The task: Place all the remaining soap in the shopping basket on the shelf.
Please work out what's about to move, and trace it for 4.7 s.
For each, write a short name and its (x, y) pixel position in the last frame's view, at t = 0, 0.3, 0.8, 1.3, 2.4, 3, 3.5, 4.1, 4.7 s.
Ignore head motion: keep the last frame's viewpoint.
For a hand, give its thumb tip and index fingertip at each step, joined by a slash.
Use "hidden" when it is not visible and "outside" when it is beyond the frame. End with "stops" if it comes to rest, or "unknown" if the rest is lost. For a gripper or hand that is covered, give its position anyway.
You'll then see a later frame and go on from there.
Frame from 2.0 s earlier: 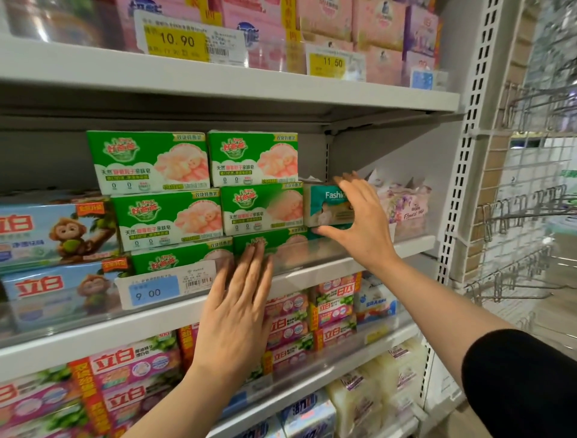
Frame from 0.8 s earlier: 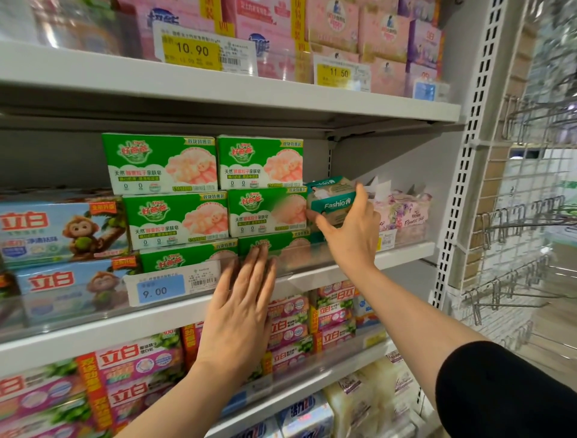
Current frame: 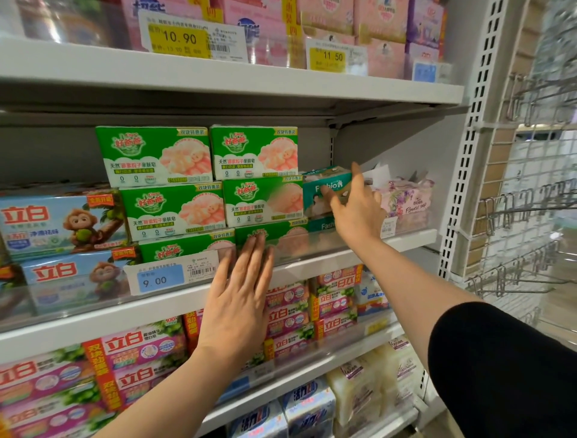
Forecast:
teal Fashio soap box: (326, 193) (327, 195) (330, 195) (317, 182) (331, 195) (333, 192) (340, 192) (345, 199) (326, 200)
pink floral soap packet: (383, 202) (383, 202) (383, 202) (383, 202) (375, 189) (376, 185) (377, 188) (381, 191) (377, 191)
left hand: (270, 298)/(266, 244) (266, 295)/(265, 244) (268, 300)/(266, 245) (345, 218)/(360, 173) (329, 219)/(346, 165) (325, 212)/(350, 155) (345, 210)/(351, 169) (343, 206)/(353, 163) (365, 244)/(358, 199)
right hand: (328, 188)/(356, 163) (323, 212)/(340, 166) (342, 216)/(375, 177) (379, 218)/(385, 185) (349, 199)/(336, 185) (354, 199)/(346, 194) (350, 207)/(346, 199) (367, 210)/(372, 194) (395, 211)/(407, 192)

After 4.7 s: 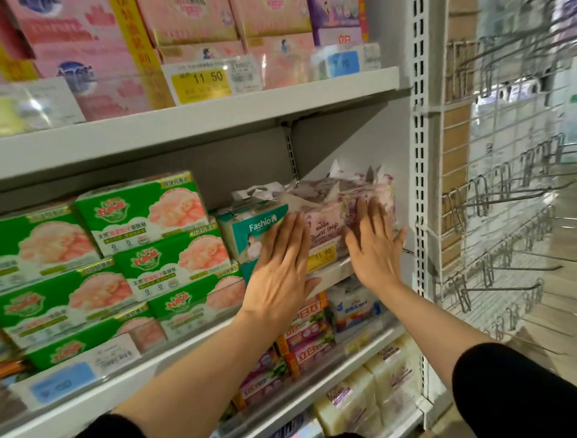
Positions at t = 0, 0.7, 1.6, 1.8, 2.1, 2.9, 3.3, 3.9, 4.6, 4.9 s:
green soap box with pink flower: (142, 212) (142, 212) (142, 212) (146, 211) (142, 211) (174, 187) (154, 182) (117, 215) (156, 198) (158, 199)
left hand: (318, 272)/(300, 222) (283, 304)/(259, 251) (186, 303)/(150, 251) (106, 296)/(54, 242) (109, 323)/(72, 268) (142, 305)/(108, 249) (140, 307)/(112, 249) (141, 311)/(95, 245) (145, 309)/(115, 248) (148, 310)/(117, 248)
right hand: (347, 227)/(362, 197) (290, 214)/(308, 181) (183, 216)/(217, 172) (182, 224)/(190, 183) (189, 231)/(184, 186) (215, 188)/(240, 149) (212, 185)/(247, 120) (122, 236)/(113, 191) (191, 197)/(215, 166) (186, 163)/(213, 154)

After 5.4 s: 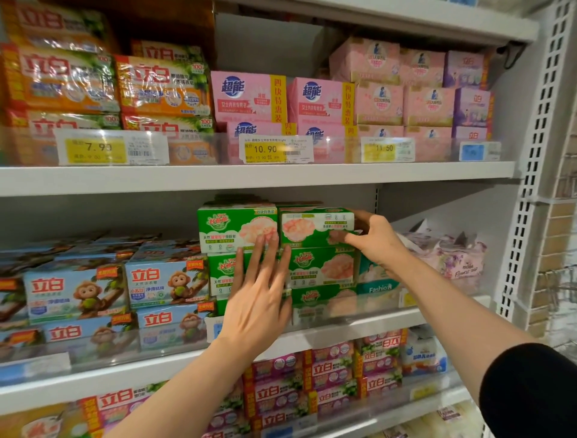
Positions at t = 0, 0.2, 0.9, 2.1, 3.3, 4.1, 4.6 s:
green soap box with pink flower: (317, 228) (316, 228) (325, 228) (380, 245) (361, 231) (319, 226) (319, 226)
left hand: (288, 297)/(284, 246) (269, 281)/(253, 236) (250, 274)/(210, 215) (301, 282)/(288, 233) (306, 289)/(289, 240) (250, 265)/(195, 215) (244, 275)/(198, 222)
right hand: (329, 236)/(334, 215) (321, 243)/(344, 199) (330, 252)/(353, 200) (366, 212)/(377, 198) (361, 243)/(369, 205) (329, 263)/(345, 224) (344, 262)/(334, 220)

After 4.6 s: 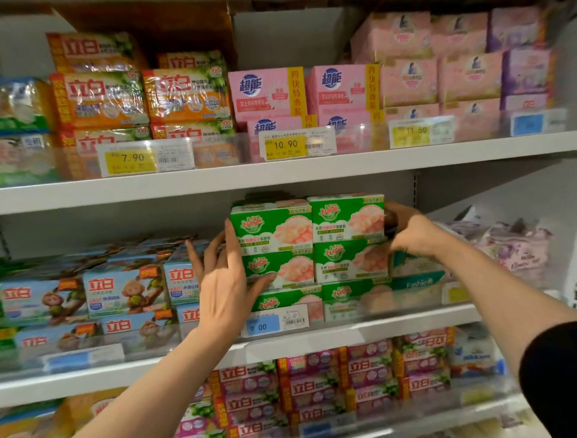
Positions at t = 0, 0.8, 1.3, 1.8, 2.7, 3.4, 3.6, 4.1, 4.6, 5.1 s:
left hand: (272, 271)/(225, 222) (253, 260)/(221, 213) (263, 256)/(248, 238) (260, 250)/(247, 239) (257, 251)/(251, 243) (262, 263)/(248, 245) (246, 276)/(224, 238) (132, 305)/(94, 264) (130, 318)/(101, 273) (125, 304)/(103, 271)
right hand: (376, 256)/(363, 212) (354, 268)/(389, 217) (328, 286)/(355, 241) (328, 276)/(351, 229) (321, 254)/(368, 201) (321, 255)/(364, 207) (329, 262)/(354, 236) (320, 276)/(336, 250) (176, 295)/(197, 254) (173, 293)/(207, 257)

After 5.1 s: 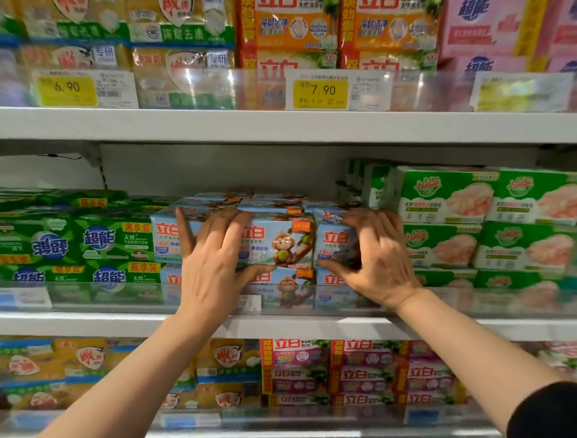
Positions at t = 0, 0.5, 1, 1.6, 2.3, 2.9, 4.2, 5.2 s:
left hand: (273, 257)/(246, 218) (276, 262)/(259, 222) (270, 270)/(258, 230) (279, 254)/(261, 227) (277, 254)/(272, 226) (278, 258)/(273, 221) (187, 260)/(162, 220) (229, 269)/(215, 231)
right hand: (318, 253)/(350, 220) (315, 265)/(334, 217) (329, 271)/(366, 228) (330, 253)/(356, 227) (340, 280)/(359, 267) (325, 212)/(330, 218) (195, 246)/(235, 204) (290, 279)/(293, 244)

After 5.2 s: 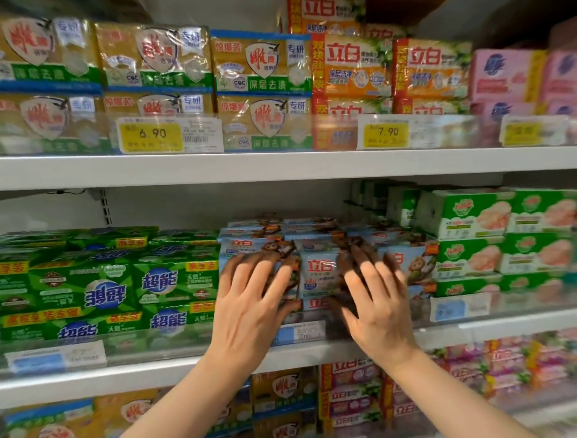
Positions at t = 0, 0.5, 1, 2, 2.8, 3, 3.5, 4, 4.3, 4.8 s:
light blue monkey soap pack: (408, 263) (408, 263) (412, 266) (406, 262) (334, 271) stops
light blue monkey soap pack: (334, 272) (328, 271) (333, 280) (328, 271) (280, 272) stops
left hand: (288, 297)/(279, 262) (333, 289)/(338, 253) (328, 289)/(346, 259) (320, 296)/(338, 255) (255, 298)/(242, 253) (203, 309)/(175, 261) (71, 310)/(32, 266) (66, 317)/(25, 259) (37, 324)/outside (38, 329)/outside
right hand: (343, 300)/(350, 268) (355, 296)/(356, 265) (390, 286)/(402, 252) (392, 296)/(393, 277) (314, 302)/(319, 275) (241, 294)/(242, 254) (172, 290)/(187, 250) (128, 313)/(142, 264) (74, 317)/(100, 265) (43, 327)/(67, 237)

